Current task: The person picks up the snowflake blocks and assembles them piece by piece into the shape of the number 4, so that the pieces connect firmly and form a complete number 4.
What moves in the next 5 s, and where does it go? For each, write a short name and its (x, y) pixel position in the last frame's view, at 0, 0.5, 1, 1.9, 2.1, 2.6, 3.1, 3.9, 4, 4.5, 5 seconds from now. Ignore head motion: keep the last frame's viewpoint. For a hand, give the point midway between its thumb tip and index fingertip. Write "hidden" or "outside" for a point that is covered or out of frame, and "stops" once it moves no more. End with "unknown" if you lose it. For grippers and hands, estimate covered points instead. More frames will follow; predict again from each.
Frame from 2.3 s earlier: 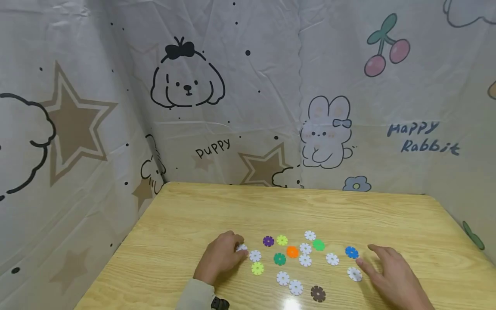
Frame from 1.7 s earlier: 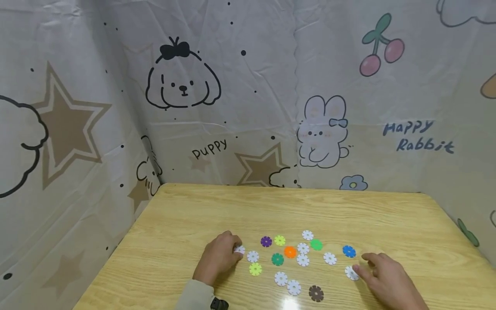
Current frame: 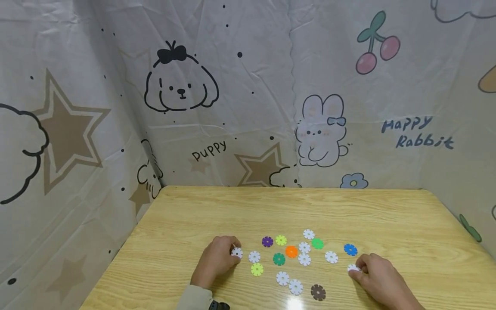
white snowflake block: (237, 253) (237, 254) (245, 251) (263, 249) (266, 250) (276, 252) (282, 254) (289, 255) stops
white snowflake block: (353, 270) (354, 270) (353, 269) (340, 257) (337, 255) (329, 253) (320, 251) (310, 250) (308, 250) (303, 252) (300, 252)
left hand: (240, 250) (241, 251) (248, 248) (264, 248) (269, 249) (277, 251) (283, 254) (289, 253) stops
right hand: (347, 266) (349, 265) (347, 266) (337, 256) (333, 255) (325, 253) (317, 250) (307, 250) (305, 250) (301, 251) (300, 252)

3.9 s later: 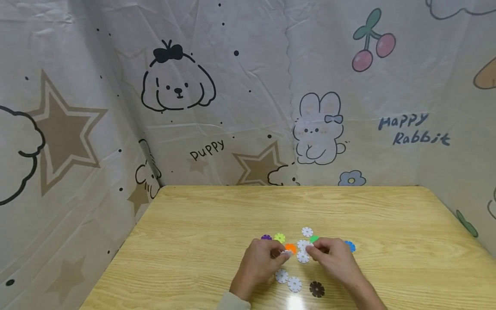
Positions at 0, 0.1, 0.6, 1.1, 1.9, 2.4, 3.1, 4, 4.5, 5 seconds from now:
white snowflake block: (288, 253) (288, 253) (289, 253) (289, 253) (291, 252) (289, 253) (277, 252) (269, 250) (267, 252) (268, 255)
white snowflake block: (308, 248) (306, 248) (301, 250) (298, 250) (298, 251) (295, 252) (284, 248) (274, 245) (272, 247) (274, 250)
left hand: (287, 251) (288, 251) (289, 252) (288, 251) (291, 252) (287, 255) (278, 251) (271, 251) (269, 254) (270, 256)
right hand: (306, 248) (304, 248) (299, 249) (298, 250) (298, 251) (295, 253) (295, 255) (309, 274) (310, 283) (313, 283)

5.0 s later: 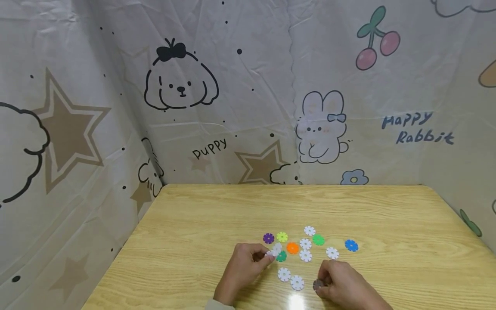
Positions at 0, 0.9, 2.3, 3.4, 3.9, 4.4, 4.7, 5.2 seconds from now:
white snowflake block: (270, 253) (275, 257) (286, 262) (286, 263) (286, 263) (282, 265) (280, 267) (278, 271)
white snowflake block: (277, 249) (282, 252) (293, 259) (293, 261) (293, 261) (289, 263) (289, 266) (284, 265)
brown snowflake block: (319, 285) (317, 274) (303, 251) (302, 255) (300, 254) (297, 255) (295, 257) (291, 260)
left hand: (273, 255) (278, 258) (288, 263) (288, 265) (289, 266) (285, 263) (286, 258) (288, 258)
right hand: (315, 282) (314, 273) (301, 247) (300, 253) (297, 253) (295, 254) (294, 256) (290, 258)

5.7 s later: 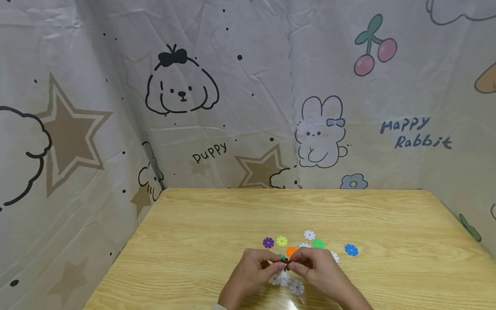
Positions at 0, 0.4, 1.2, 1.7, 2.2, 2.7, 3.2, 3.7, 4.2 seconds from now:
white snowflake block: (274, 279) (270, 277) (266, 274) (267, 274) (268, 274) hidden hidden hidden hidden
brown snowflake block: (287, 263) (281, 260) (276, 259) (277, 260) (277, 258) (281, 259) (285, 262) (288, 261) (289, 259)
white snowflake block: (297, 288) (297, 288) (297, 288) (296, 285) (299, 285) (300, 271) (298, 256) stops
left hand: (284, 260) (279, 258) (274, 256) (275, 258) (276, 257) (279, 259) (283, 260) (285, 260) (288, 257)
right hand: (286, 262) (292, 272) (294, 284) (295, 283) (298, 283) (298, 271) (298, 256) (295, 253) (295, 252)

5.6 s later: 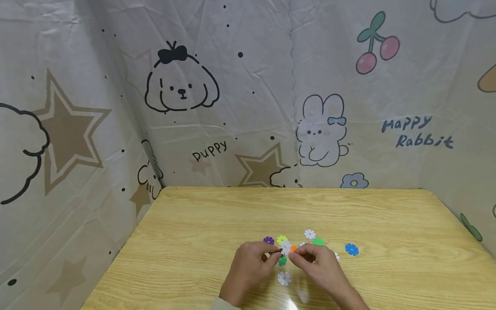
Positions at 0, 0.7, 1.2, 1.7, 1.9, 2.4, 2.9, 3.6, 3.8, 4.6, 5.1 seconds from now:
white snowflake block: hidden (264, 272) (262, 273) (261, 274) (260, 274) (260, 274) (259, 274) (265, 280) stops
white snowflake block: hidden (269, 265) (266, 266) (265, 267) (265, 266) (264, 266) (265, 268) (271, 273) (272, 273) stops
brown snowflake block: (279, 251) (275, 253) (273, 253) (272, 254) (271, 254) (270, 254) (270, 256) (277, 262) (279, 263) (280, 266) (281, 268)
white snowflake block: (286, 248) (277, 244) (274, 244) (273, 245) (273, 245) (271, 246) (273, 247) (280, 254) (282, 255) (285, 258) (287, 260)
white snowflake block: (284, 278) (284, 278) (283, 278) (283, 278) (283, 278) (285, 281) (286, 278) (295, 251) stops
left hand: (280, 250) (275, 250) (273, 250) (271, 250) (271, 250) (268, 250) (269, 252) (276, 260) (277, 261) (280, 263) (281, 264)
right hand: (288, 253) (283, 270) (281, 277) (282, 277) (282, 276) (284, 277) (285, 277) (294, 251) (293, 248) (291, 246) (293, 250)

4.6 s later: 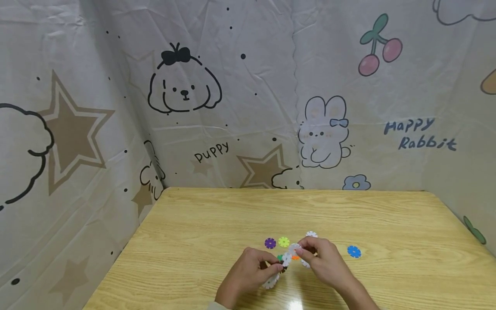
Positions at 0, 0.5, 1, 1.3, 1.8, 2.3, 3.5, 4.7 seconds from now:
white snowflake block: (269, 283) (269, 284) (270, 284) (267, 284) (261, 285) (254, 289) (233, 286) (238, 287)
white snowflake block: (276, 277) (276, 278) (276, 278) (273, 278) (268, 278) (260, 282) (237, 276) (243, 278)
brown snowflake block: (282, 268) (283, 269) (284, 270) (281, 270) (275, 272) (267, 275) (243, 268) (248, 269)
white snowflake block: (287, 259) (289, 261) (289, 262) (286, 261) (282, 261) (272, 264) (246, 258) (251, 260)
white snowflake block: (295, 250) (297, 253) (296, 255) (292, 255) (286, 255) (278, 256) (251, 248) (255, 250)
left hand: (282, 264) (283, 265) (284, 265) (281, 264) (281, 257) (275, 254) (249, 246) (255, 246)
right hand: (293, 247) (295, 252) (296, 255) (291, 253) (285, 253) (278, 254) (262, 274) (268, 270)

